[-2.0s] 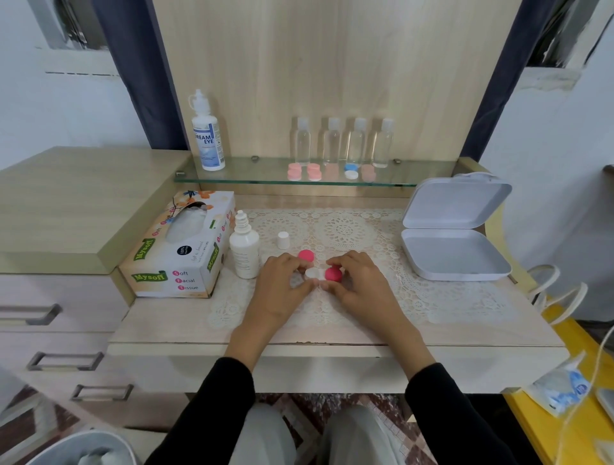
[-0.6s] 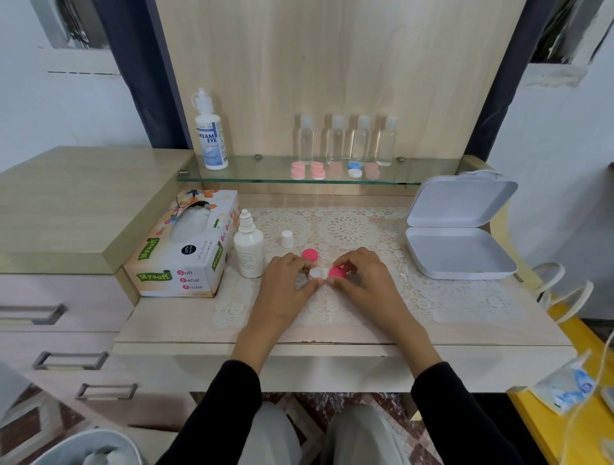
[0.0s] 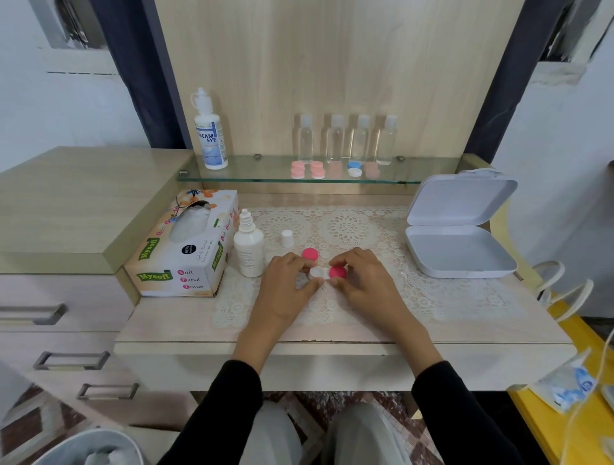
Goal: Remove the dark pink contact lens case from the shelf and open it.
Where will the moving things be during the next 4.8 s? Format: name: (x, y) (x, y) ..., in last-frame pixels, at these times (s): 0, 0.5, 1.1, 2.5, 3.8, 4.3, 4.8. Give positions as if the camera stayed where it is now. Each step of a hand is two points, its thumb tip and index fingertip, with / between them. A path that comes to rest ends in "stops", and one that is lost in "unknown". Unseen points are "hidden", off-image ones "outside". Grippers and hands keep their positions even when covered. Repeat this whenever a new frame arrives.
white contact lens case base: (326, 273) (326, 273) (326, 272) (325, 273) (327, 273) (335, 267) (406, 243)
dark pink lens case cap: (338, 272) (337, 272) (337, 272) (337, 270) (333, 255) stops
left hand: (321, 277)/(316, 263) (321, 277)/(316, 262) (322, 277)/(316, 264) (322, 277)/(316, 263) (322, 277)/(315, 262) (320, 273)/(294, 242) (320, 272)/(294, 244)
right hand: (328, 278)/(330, 265) (331, 279)/(330, 256) (329, 276)/(333, 265) (332, 275)/(336, 269) (335, 279)/(336, 259) (343, 272)/(344, 261) (411, 250)/(416, 246)

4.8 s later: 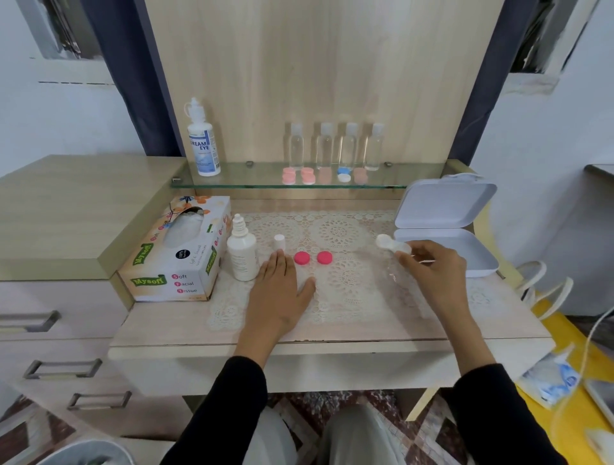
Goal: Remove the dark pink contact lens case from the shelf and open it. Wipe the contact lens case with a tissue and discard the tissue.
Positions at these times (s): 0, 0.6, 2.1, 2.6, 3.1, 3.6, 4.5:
white contact lens case base: (393, 244) (436, 241) (429, 242) (365, 242) (318, 274) stops
white tissue: (184, 229) (184, 229) (184, 229) (184, 229) (184, 229) (184, 229) (195, 222)
left hand: (312, 274)/(286, 248) (310, 274)/(286, 248) (311, 274)/(286, 247) (311, 274)/(289, 248) (311, 280)/(306, 261) (299, 266)/(304, 255) (191, 230)/(192, 232)
right hand: (399, 251)/(404, 248) (445, 254)/(442, 238) (428, 252)/(438, 240) (371, 248)/(376, 243) (327, 277)/(330, 268) (325, 278)/(327, 262) (325, 278)/(327, 263)

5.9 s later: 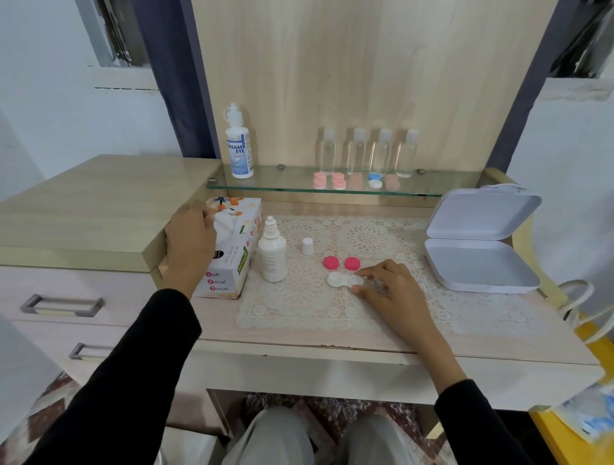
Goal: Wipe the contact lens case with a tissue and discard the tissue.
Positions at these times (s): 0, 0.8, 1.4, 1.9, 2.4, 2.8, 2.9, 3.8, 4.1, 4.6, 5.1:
white tissue: (224, 225) (229, 222) (220, 218) (225, 214) (212, 201) (201, 188) (204, 193) (275, 277) (310, 281) (336, 266) (346, 269)
left hand: (205, 212)/(204, 213) (225, 226)/(225, 225) (203, 199)/(205, 200) (232, 191)/(220, 193) (191, 183)/(199, 196) (183, 168)/(191, 182) (182, 163)/(190, 176) (281, 259)/(281, 237) (306, 263)/(332, 260) (326, 259)/(349, 252) (333, 273)/(341, 272)

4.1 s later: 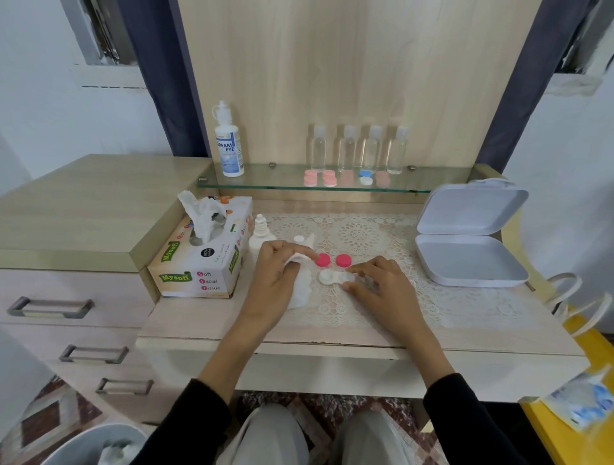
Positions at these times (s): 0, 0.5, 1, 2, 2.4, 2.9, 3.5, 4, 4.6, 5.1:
white tissue: (300, 278) (327, 263) (337, 266) (336, 273) (335, 272) (332, 262) (338, 274) (331, 268) (330, 266) (327, 271)
left hand: (296, 260)/(322, 257) (317, 256)/(339, 249) (324, 270)/(332, 269) (324, 273)/(334, 256) (323, 274)/(329, 261) (321, 267)/(324, 263) (330, 272)/(334, 255) (330, 275)/(322, 267) (324, 267)/(324, 255) (325, 266)/(321, 267)

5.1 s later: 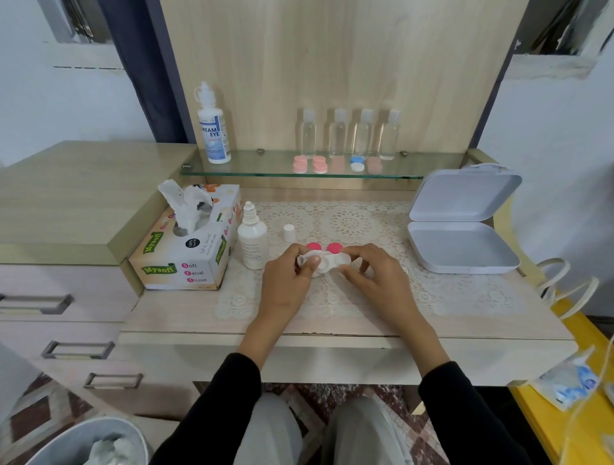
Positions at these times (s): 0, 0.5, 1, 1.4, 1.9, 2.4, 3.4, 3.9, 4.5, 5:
white contact lens case base: (334, 261) (330, 268) (330, 268) (330, 268) (326, 268) (324, 268) (323, 268) (324, 268) (328, 269) (329, 270)
white tissue: (318, 261) (309, 250) (333, 253) (374, 241) (342, 263) (341, 268) (340, 264) (343, 266) (337, 260) (350, 264)
left hand: (316, 255)/(312, 256) (293, 242)/(304, 243) (329, 261)/(331, 255) (324, 268)/(324, 249) (327, 271)/(321, 258) stops
right hand: (340, 265)/(338, 253) (338, 272)/(338, 262) (335, 268)/(338, 261) (371, 247)/(373, 249) (349, 265)/(348, 267) (342, 271)/(338, 269) (340, 267)/(337, 265) (336, 270)/(336, 269) (347, 258)/(337, 253) (360, 262)/(358, 270)

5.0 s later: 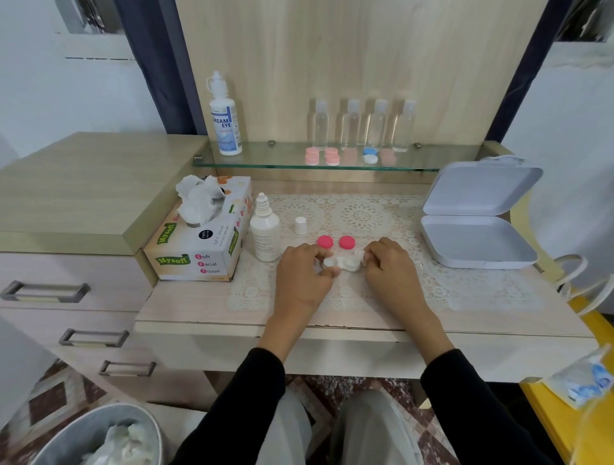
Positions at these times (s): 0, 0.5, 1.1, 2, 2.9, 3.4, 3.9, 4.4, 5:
white contact lens case base: (342, 263) (343, 250) (348, 257) (346, 257) (341, 257) (334, 262) (332, 262) (333, 263) (338, 262)
white tissue: (362, 257) (370, 251) (358, 264) (358, 260) (366, 246) (348, 260) (339, 257) (352, 260) (369, 246)
left hand: (339, 265)/(330, 253) (339, 257)/(333, 243) (348, 266)/(344, 245) (349, 265)/(343, 248) (337, 266)/(332, 249) (339, 264)/(329, 251) (339, 262)/(330, 250) (338, 264)/(328, 250) (336, 261)/(329, 245)
right hand: (372, 256)/(370, 263) (372, 248)/(370, 243) (358, 251)/(339, 254) (358, 253)/(350, 251) (368, 242)/(368, 239) (354, 261)/(348, 257) (347, 268)/(339, 245) (349, 266)/(344, 247) (359, 247)/(365, 236)

